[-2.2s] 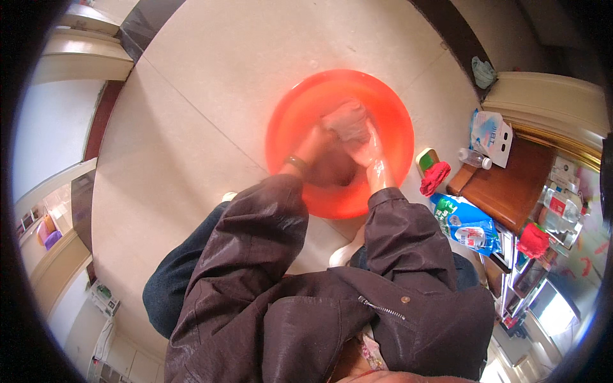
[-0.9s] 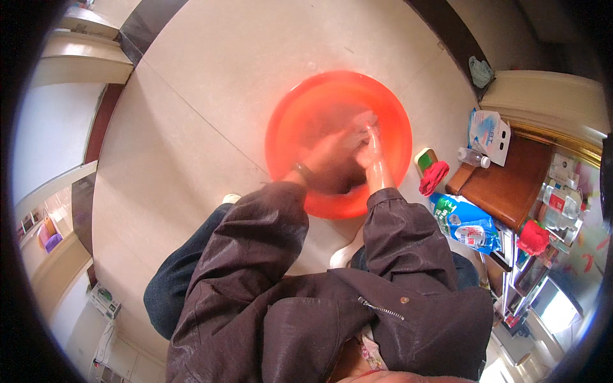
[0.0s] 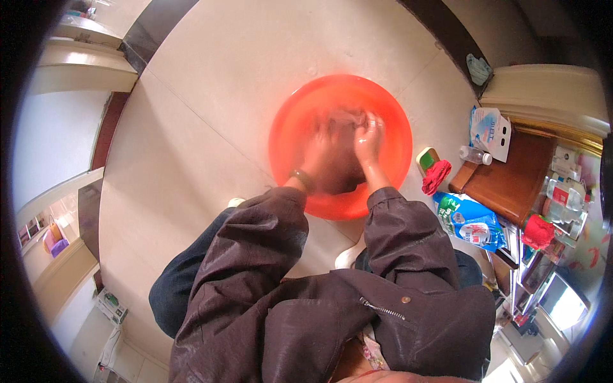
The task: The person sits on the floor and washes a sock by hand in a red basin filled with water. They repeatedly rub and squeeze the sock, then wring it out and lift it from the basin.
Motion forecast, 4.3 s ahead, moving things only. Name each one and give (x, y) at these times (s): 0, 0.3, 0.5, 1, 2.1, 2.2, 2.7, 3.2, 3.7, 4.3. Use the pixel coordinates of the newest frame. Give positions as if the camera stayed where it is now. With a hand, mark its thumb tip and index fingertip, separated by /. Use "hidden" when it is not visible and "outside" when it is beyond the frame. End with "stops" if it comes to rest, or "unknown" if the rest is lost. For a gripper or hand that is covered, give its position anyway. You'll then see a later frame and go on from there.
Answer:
black and white garment: (340, 146) (340, 146) (348, 149) (344, 150) (354, 168) (356, 172) (358, 183) (347, 179) (338, 175) (390, 171)
left hand: (340, 132)/(333, 110) (348, 149)/(354, 124) (346, 145)/(350, 123) (327, 162)/(333, 155) (362, 167)/(369, 155) (372, 168)/(380, 153) (377, 157)/(366, 149) (353, 142)/(359, 142) (347, 119)/(345, 128) (384, 208)/(389, 174)
right hand: (359, 125)/(366, 115) (339, 132)/(348, 121) (372, 121)/(372, 122) (372, 111)/(359, 103) (377, 126)/(357, 124) (384, 124)/(353, 131) (343, 188)/(353, 157) (330, 189)/(325, 175) (322, 180)/(325, 169) (397, 146)/(386, 142)

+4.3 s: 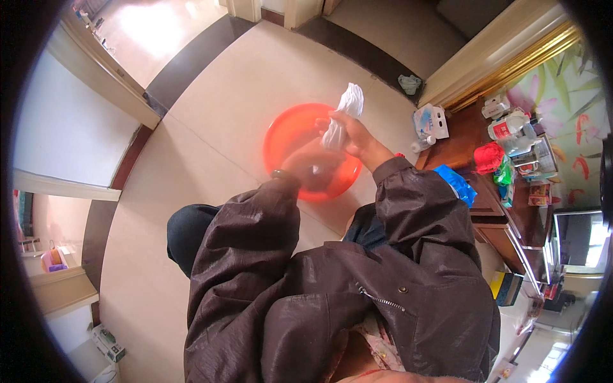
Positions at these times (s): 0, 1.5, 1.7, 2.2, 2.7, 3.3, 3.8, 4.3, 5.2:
black and white garment: (335, 134) (321, 123) (322, 119) (327, 133) (324, 130) (317, 119) (316, 120) (315, 103) (290, 108)
left hand: (338, 157)/(340, 144) (329, 81)/(325, 93) (328, 82)/(326, 89) (335, 153)/(336, 136) (333, 138)/(328, 128) (325, 97)/(325, 102) (317, 89)/(316, 100) (328, 76)/(324, 84) (309, 86)/(298, 95)
right hand: (331, 113)/(327, 117) (310, 122)/(310, 111) (311, 117)/(312, 112) (323, 105)/(318, 102) (316, 103)/(317, 105) (311, 132)/(313, 119) (310, 123)/(309, 115) (315, 134)/(317, 121) (299, 131)/(303, 131)

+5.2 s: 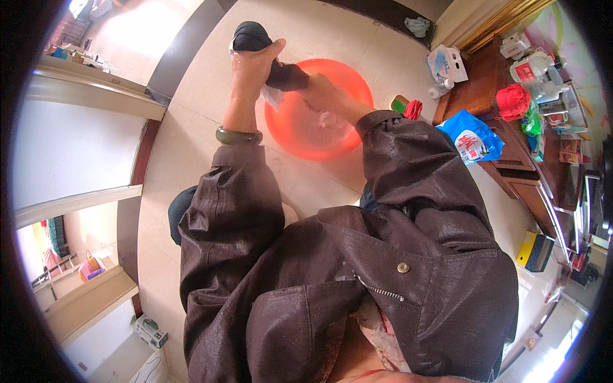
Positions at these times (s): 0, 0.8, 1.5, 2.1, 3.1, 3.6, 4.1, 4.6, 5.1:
black and white garment: (273, 69) (291, 83) (317, 96) (312, 63) (310, 92) (293, 61) (318, 93) (336, 63) (368, 84)
left hand: (283, 42)/(273, 53) (285, 65)/(281, 71) (329, 113)/(318, 86) (284, 89)/(280, 82) (285, 118)/(284, 114) (247, 71)/(242, 61) (301, 112)/(296, 107) (335, 85)/(329, 77) (372, 108)/(366, 98)
right hand: (291, 91)/(297, 89) (323, 78)/(325, 76) (340, 85)/(327, 78) (355, 43)/(352, 30) (343, 68)/(334, 55) (347, 50)/(347, 37) (357, 67)/(348, 54) (392, 34)/(391, 19) (399, 43)/(395, 27)

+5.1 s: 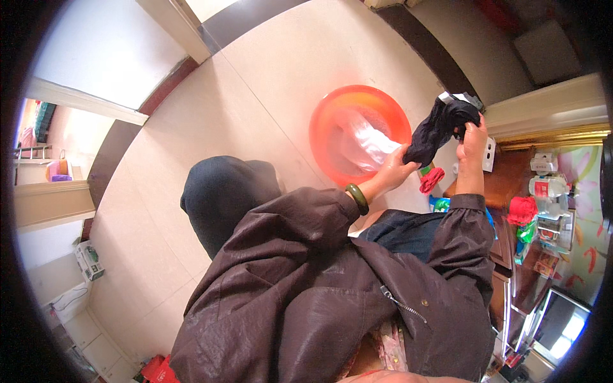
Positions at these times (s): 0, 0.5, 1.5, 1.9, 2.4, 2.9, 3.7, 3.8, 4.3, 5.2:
black and white garment: (421, 142) (410, 147) (402, 108) (404, 99) (407, 114) (397, 139) (392, 128) (391, 131) (387, 142) (396, 130)
left hand: (416, 164)/(414, 152) (397, 173)/(394, 165) (372, 95)/(370, 88) (381, 70)/(380, 65) (382, 98)/(376, 97) (378, 143)/(385, 102) (399, 135)/(398, 132) (401, 139)/(400, 136) (409, 145)/(405, 138) (367, 128)/(374, 124)
right hand: (464, 122)/(467, 106) (440, 130)/(439, 109) (465, 119)/(469, 106) (463, 114)/(464, 106) (481, 109)/(488, 94) (421, 123)/(418, 101) (418, 106)/(409, 99) (417, 103)/(408, 99) (417, 96)/(405, 106) (440, 112)/(432, 111)

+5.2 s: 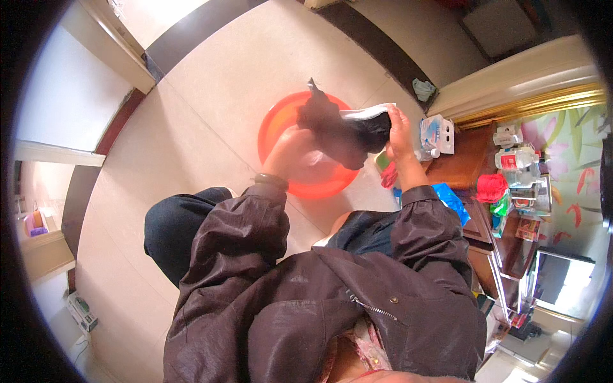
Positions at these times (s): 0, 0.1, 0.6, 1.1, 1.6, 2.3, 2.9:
black and white garment: (345, 134) (344, 134) (351, 158) (349, 152) (351, 152) (386, 146) (384, 146)
left hand: (315, 137)/(321, 131) (310, 138)/(312, 130) (345, 163)/(347, 144) (324, 130)/(325, 133) (320, 128)/(326, 132) (382, 198)/(384, 187) (381, 180)/(372, 169)
right hand: (389, 107)/(380, 108) (391, 107)/(382, 108) (385, 120)/(378, 127) (404, 111)/(397, 115) (402, 111)/(394, 115) (456, 117)/(446, 130) (461, 114)/(445, 128)

